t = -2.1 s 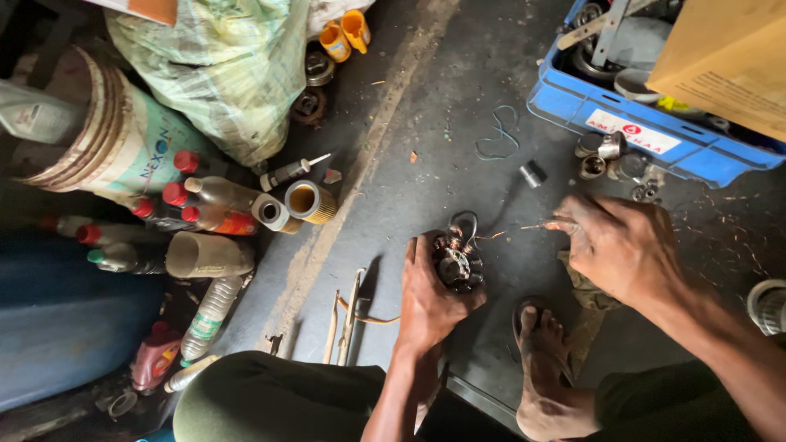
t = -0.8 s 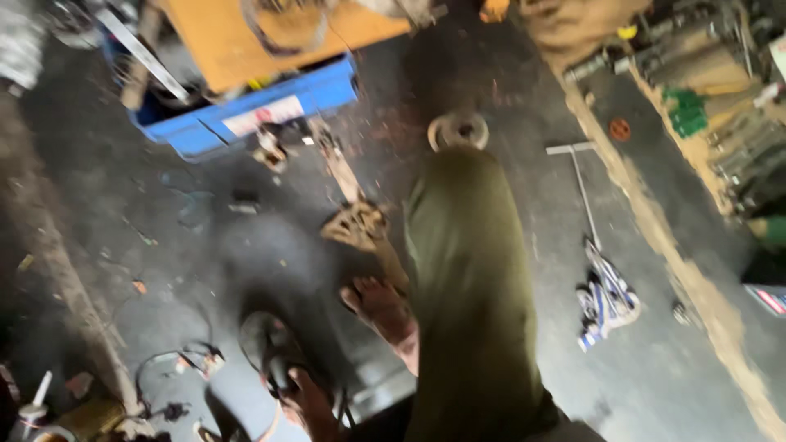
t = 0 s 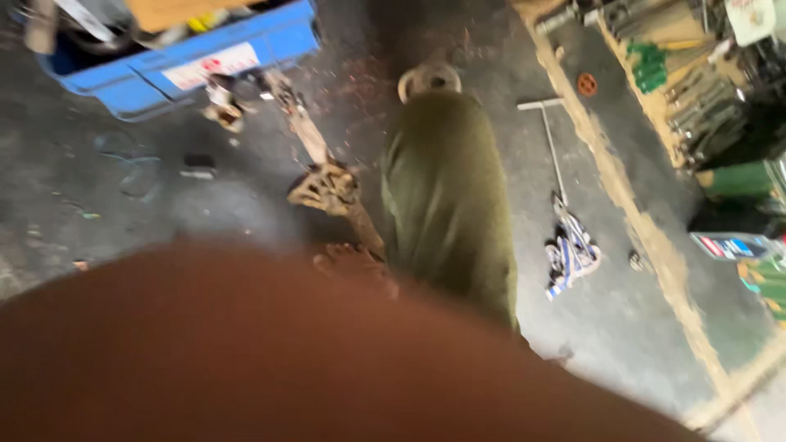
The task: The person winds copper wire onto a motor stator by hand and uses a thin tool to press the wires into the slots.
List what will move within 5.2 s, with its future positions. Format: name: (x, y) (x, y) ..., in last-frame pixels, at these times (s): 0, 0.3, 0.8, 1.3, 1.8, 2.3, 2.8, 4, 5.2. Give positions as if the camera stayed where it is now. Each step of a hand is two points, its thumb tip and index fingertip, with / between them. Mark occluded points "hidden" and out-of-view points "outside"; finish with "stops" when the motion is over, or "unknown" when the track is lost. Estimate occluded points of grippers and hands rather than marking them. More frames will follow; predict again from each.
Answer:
motor stator with copper coils: hidden (291, 289) (322, 289) (326, 293) (327, 302) (320, 301) (310, 290) (312, 296) (298, 300)
thin copper wire strand: hidden hidden (341, 268) (332, 262) (350, 244) (370, 245) (366, 264) (345, 271) (330, 254)
left hand: (295, 303)/(239, 301) (328, 292)/(265, 282) (344, 297)/(285, 269) (354, 313)/(296, 269) (355, 321)/(290, 272) (345, 313)/(292, 279) (344, 299)/(275, 279) (340, 310)/(275, 276) (335, 299)/(291, 279)
right hand: (289, 328)/(279, 320) (308, 238)/(302, 233) (348, 269)/(335, 259) (337, 246)/(330, 249) (362, 236)/(358, 235) (404, 231)/(400, 231) (413, 251)/(391, 252) (365, 269)/(363, 267) (352, 244)/(348, 247)

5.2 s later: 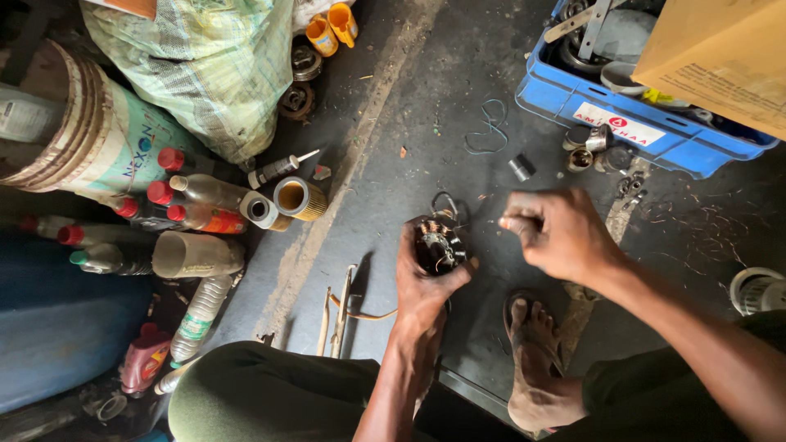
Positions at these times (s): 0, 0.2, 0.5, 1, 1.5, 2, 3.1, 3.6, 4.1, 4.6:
motor stator with copper coils: (438, 246) (451, 258) (459, 270) (435, 251) (415, 232) (474, 255) (466, 273) (476, 260) (454, 247) (465, 260)
thin copper wire strand: (489, 222) (498, 200) (512, 208) (562, 164) hidden hidden (515, 221) (526, 234) (511, 245) (514, 223)
left hand: (475, 265)/(441, 223) (482, 284)/(451, 225) (473, 304)/(457, 233) (463, 273)/(428, 226) (450, 243)/(406, 209) (487, 284)/(466, 212) (486, 301)/(461, 229) (477, 296)/(451, 224) (464, 282)/(441, 220) (483, 292)/(456, 225)
right hand: (516, 225)/(512, 226) (519, 207)/(522, 211) (558, 178)/(548, 176) (594, 156)/(588, 148) (697, 203)/(694, 177) (511, 237)/(488, 221) (560, 224)/(541, 213) (570, 236)/(555, 234) (556, 247)/(547, 242) (546, 221)/(543, 212)

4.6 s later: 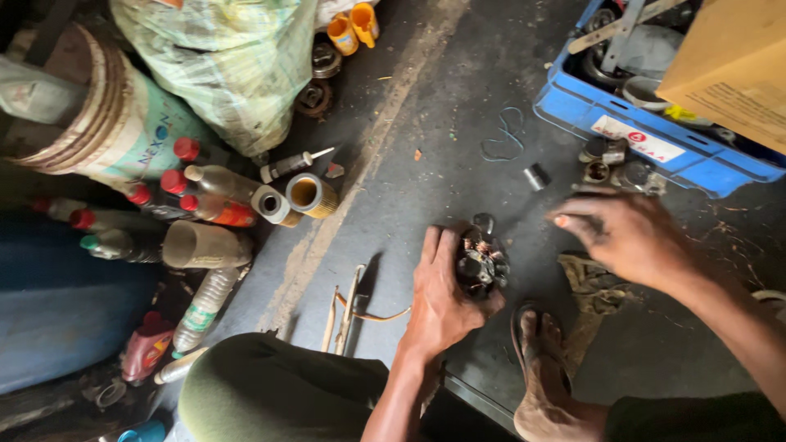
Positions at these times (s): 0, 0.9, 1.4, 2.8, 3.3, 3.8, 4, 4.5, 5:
motor stator with copper coils: (480, 264) (482, 263) (467, 252) (482, 261) (486, 271) (483, 262) (486, 262) (462, 254) (471, 260)
thin copper wire strand: (528, 227) (513, 259) (508, 256) (501, 250) (511, 233) (513, 261) (515, 261) (512, 253) (520, 245)
left hand: (497, 297)/(472, 228) (502, 289)/(462, 224) (477, 287)/(442, 220) (483, 305)/(467, 226) (501, 309)/(467, 233) (492, 294)/(466, 229) (487, 291)/(471, 229) (487, 283)/(445, 226) (467, 299)/(453, 231)
right hand: (562, 226)/(558, 217) (550, 267)/(551, 272) (555, 272)/(545, 273) (531, 275)/(513, 258) (541, 228)/(529, 219) (534, 266)/(532, 256) (532, 264)/(528, 259) (538, 267)/(536, 265) (557, 251)/(551, 240)

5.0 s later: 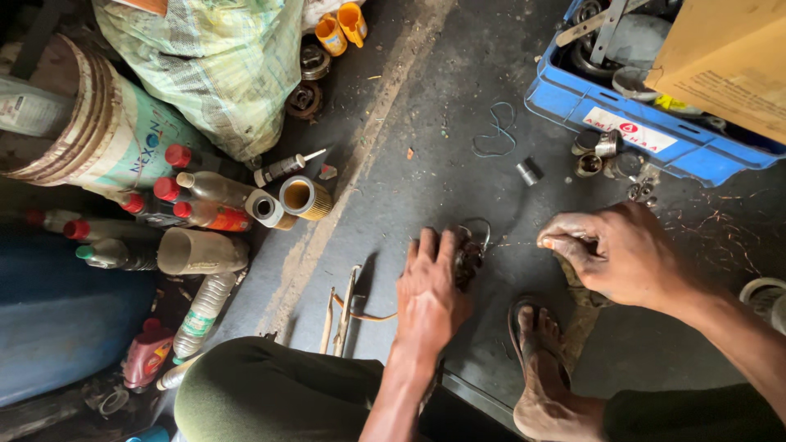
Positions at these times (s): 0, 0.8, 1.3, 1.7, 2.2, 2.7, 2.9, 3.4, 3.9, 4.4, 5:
motor stator with copper coils: (464, 259) (457, 262) (484, 267) (475, 259) (482, 273) (466, 274) (451, 261) (459, 263) (468, 270) (463, 261) (453, 251)
thin copper wire strand: (512, 243) (525, 217) (500, 250) (500, 250) (514, 235) (512, 228) (501, 252) (503, 239) (489, 258) (483, 275) (491, 260)
left hand: (461, 298)/(446, 230) (488, 290)/(452, 228) (494, 296)/(468, 231) (492, 287)/(455, 229) (494, 310)/(460, 235) (477, 311)/(452, 236) (465, 293)/(428, 225) (472, 294)/(447, 223) (479, 296)/(459, 224) (471, 294)/(444, 227) (471, 277)/(439, 221)
right hand: (549, 249)/(544, 237) (560, 224)/(549, 212) (506, 252)/(501, 233) (510, 260)/(508, 257) (536, 232)/(529, 224) (545, 223)/(529, 211) (538, 261)/(523, 256) (527, 250)/(518, 239) (500, 264)/(498, 251) (501, 283)/(490, 273) (516, 272)/(506, 267)

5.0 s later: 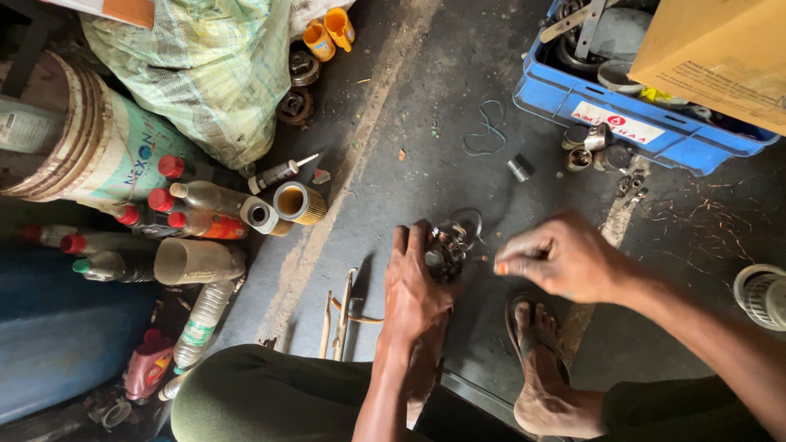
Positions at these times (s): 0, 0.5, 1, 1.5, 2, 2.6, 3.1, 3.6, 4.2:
motor stator with copper coils: (443, 252) (439, 253) (459, 259) (451, 258) (445, 255) (439, 254) (441, 257) (474, 270) (479, 274)
thin copper wire strand: (481, 258) (481, 245) (480, 241) (480, 266) (486, 277) (487, 261) (485, 239) (490, 242) (503, 232)
left hand: (463, 276)/(428, 222) (464, 272)/(420, 219) (473, 293)/(438, 227) (464, 292)/(428, 226) (468, 284)/(426, 229) (461, 281)/(418, 229) (464, 278)/(423, 225) (489, 299)/(458, 235) (493, 311)/(451, 234)
right hand: (507, 269)/(496, 265) (502, 256)/(493, 240) (485, 241)/(484, 233) (491, 273)/(485, 269) (504, 294)/(498, 290) (526, 279)/(517, 271) (513, 251)/(503, 234) (501, 241)/(493, 233) (520, 226)/(515, 220)

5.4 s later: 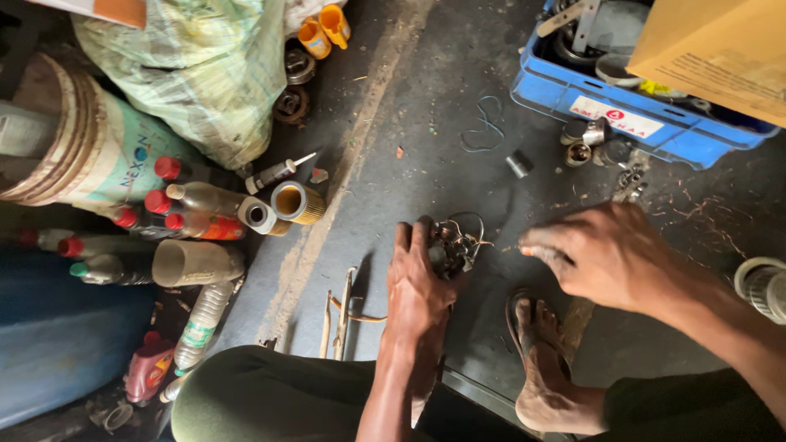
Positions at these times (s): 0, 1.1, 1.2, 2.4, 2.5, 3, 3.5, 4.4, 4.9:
motor stator with copper coils: (446, 249) (426, 241) (426, 244) (408, 237) (408, 239) (424, 246) (452, 249) (465, 258) (473, 267)
thin copper wire strand: (499, 247) (508, 225) (513, 213) (507, 213) (508, 211) (531, 212) (493, 232) (486, 248) (496, 248)
left hand: (461, 278)/(430, 220) (452, 261)/(410, 216) (453, 266)/(415, 218) (433, 254)/(388, 214) (433, 252)/(384, 216) (448, 261)/(402, 219) (475, 270)/(432, 219) (491, 275)/(448, 223) (505, 281)/(458, 232)
right hand: (556, 263)/(521, 241) (582, 227)/(551, 218) (584, 216)/(557, 205) (585, 222)/(559, 202) (595, 221)/(567, 203) (595, 197)/(576, 186) (551, 250)/(508, 209) (505, 262)/(505, 245) (498, 254)/(502, 247)

